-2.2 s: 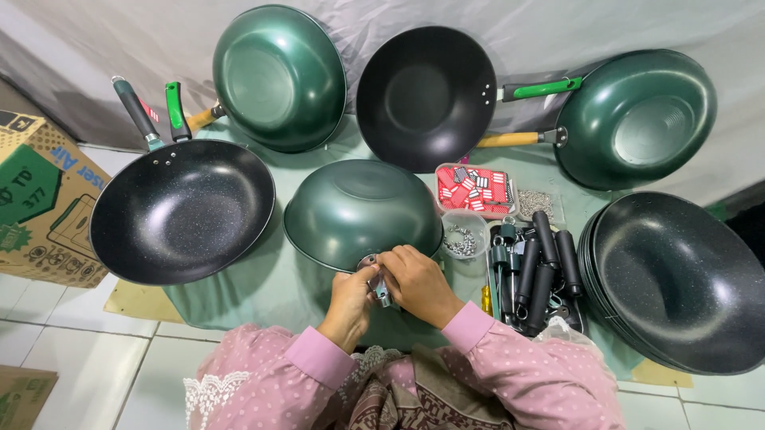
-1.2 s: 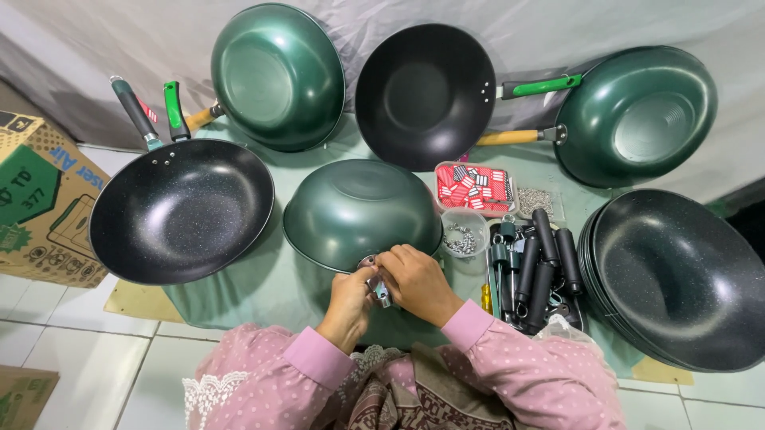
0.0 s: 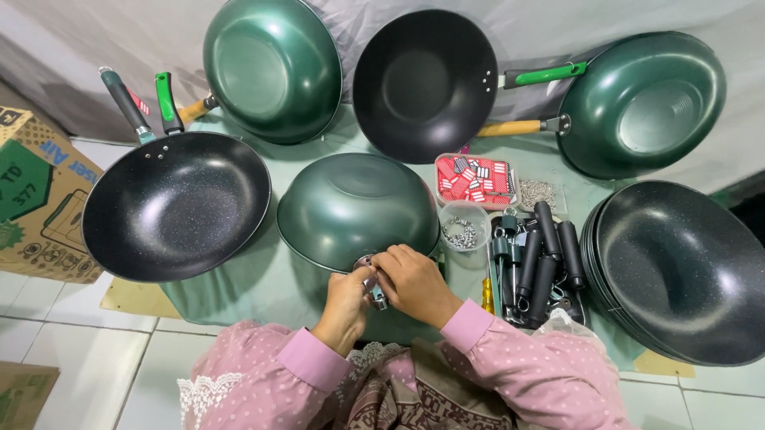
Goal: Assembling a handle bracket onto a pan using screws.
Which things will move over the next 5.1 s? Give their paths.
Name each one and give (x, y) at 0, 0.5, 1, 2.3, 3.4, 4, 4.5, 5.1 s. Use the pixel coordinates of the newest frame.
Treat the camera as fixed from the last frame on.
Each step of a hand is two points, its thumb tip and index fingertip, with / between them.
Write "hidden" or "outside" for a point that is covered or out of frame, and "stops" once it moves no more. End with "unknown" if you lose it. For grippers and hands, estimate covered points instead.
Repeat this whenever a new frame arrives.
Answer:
left hand: (383, 266)/(367, 263) (381, 264)/(373, 257) (380, 261)/(368, 255) (365, 259)/(358, 255) stops
right hand: (376, 270)/(378, 269) (377, 265)/(377, 265) (377, 263)/(378, 262) (378, 261)/(384, 256) (379, 257)/(391, 260) (382, 258)/(386, 260) (381, 263)/(379, 264) (382, 257)/(388, 262)

